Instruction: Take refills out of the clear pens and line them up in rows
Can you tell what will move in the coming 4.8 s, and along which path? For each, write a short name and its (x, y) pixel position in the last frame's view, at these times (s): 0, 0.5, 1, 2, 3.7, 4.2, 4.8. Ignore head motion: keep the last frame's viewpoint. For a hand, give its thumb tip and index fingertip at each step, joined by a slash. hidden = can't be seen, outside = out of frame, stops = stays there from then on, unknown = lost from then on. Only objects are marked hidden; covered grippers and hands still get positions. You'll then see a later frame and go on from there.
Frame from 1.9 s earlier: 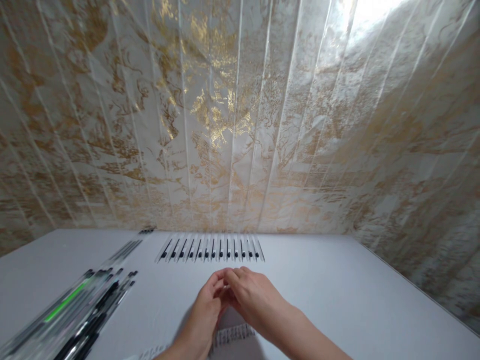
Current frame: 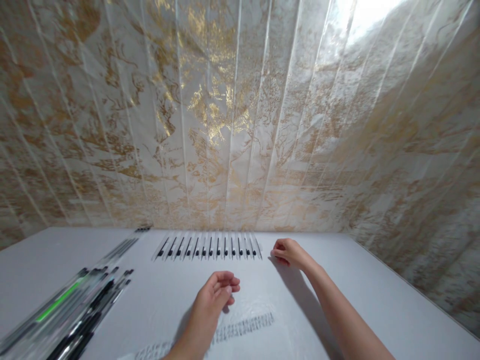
clear pen barrel: hidden hidden hidden hidden hidden (224, 331) outside
left hand: (234, 285)/(233, 281) (234, 285)/(234, 282) (234, 284)/(234, 281) (234, 286)/(234, 281) (124, 240)/(119, 236) (199, 335)/(201, 338) outside
right hand: (273, 253)/(273, 256) (276, 260)/(270, 256) (272, 253)/(271, 256) (268, 256)/(261, 253) (275, 264)/(276, 263) (277, 309)/(279, 331) (259, 356)/outside

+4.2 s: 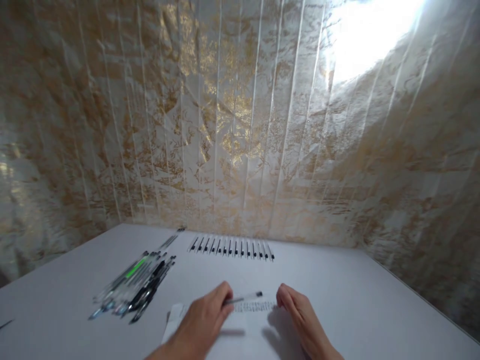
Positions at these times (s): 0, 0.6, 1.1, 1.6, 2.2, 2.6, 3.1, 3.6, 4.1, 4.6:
clear pen barrel: (241, 299) (255, 331) (252, 333) (252, 331) (247, 328) (250, 322) (240, 325) (228, 324) (263, 294) (283, 262)
black ink refill: hidden hidden hidden hidden hidden hidden hidden (260, 308) (265, 298) (284, 260)
left hand: (225, 298)/(226, 301) (239, 335)/(239, 350) (235, 345)/(238, 343) (234, 334)/(234, 347) (231, 337)/(237, 332) (233, 328)/(239, 335) (238, 329)/(245, 328) (227, 324)/(230, 330) (267, 318)/(264, 335) (273, 307)/(275, 313)
right hand: (281, 289)/(284, 311) (266, 314)/(277, 335) (268, 312)/(279, 337) (267, 312)/(277, 336) (265, 312)/(276, 332) (268, 312)/(272, 325) (260, 318)/(252, 313) (294, 286)/(281, 291) (268, 260)/(269, 272) (277, 259)/(282, 267)

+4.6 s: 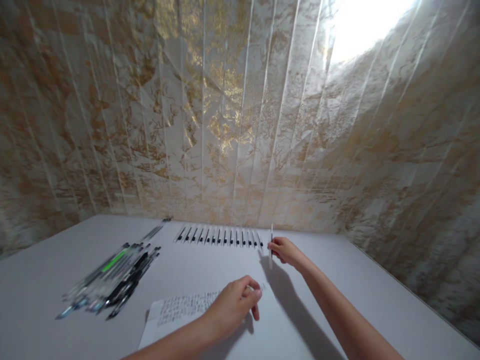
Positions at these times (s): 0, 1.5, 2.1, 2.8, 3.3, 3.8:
left hand: (260, 292)/(262, 297) (254, 307)/(256, 311) stops
right hand: (265, 246)/(270, 253) (268, 251)/(263, 242) (269, 251)/(265, 243) (269, 247)/(266, 240) (264, 240)/(262, 239) (262, 238)/(260, 237)

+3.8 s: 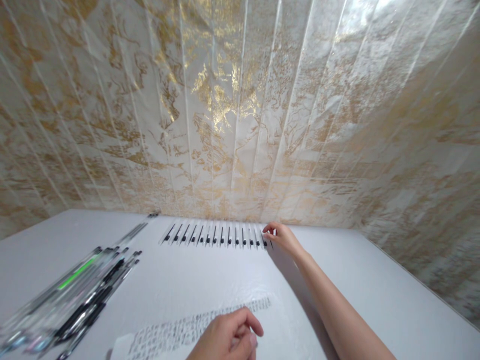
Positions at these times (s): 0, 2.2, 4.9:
right hand: (266, 235)/(263, 234) (243, 234)/(243, 233) (210, 226)/(211, 226)

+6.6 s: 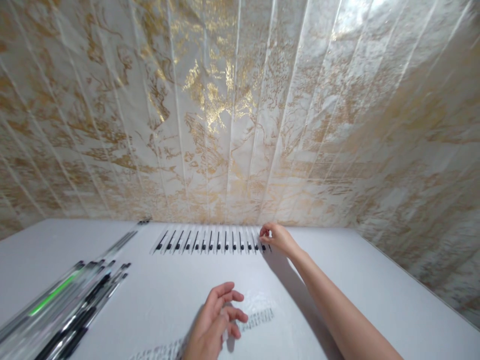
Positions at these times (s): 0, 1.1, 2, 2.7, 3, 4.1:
left hand: (231, 301)/(232, 289) (230, 302)/(231, 288) (232, 315)/(229, 283) (233, 320)/(233, 287) (233, 321)/(234, 288) (235, 316)/(235, 288)
right hand: (263, 239)/(261, 238) (246, 238)/(246, 238) (276, 240)/(272, 235) (278, 239)/(272, 234) (292, 250)/(283, 251) (280, 254)/(273, 252)

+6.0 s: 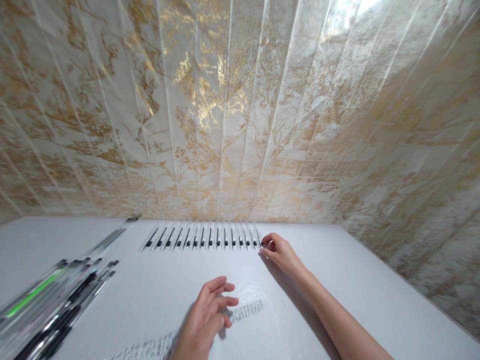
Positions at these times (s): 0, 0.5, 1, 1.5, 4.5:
right hand: (264, 250)/(263, 245) (264, 248)/(262, 243) (270, 247)/(265, 244) (269, 246)/(263, 243) (284, 286)/(280, 279)

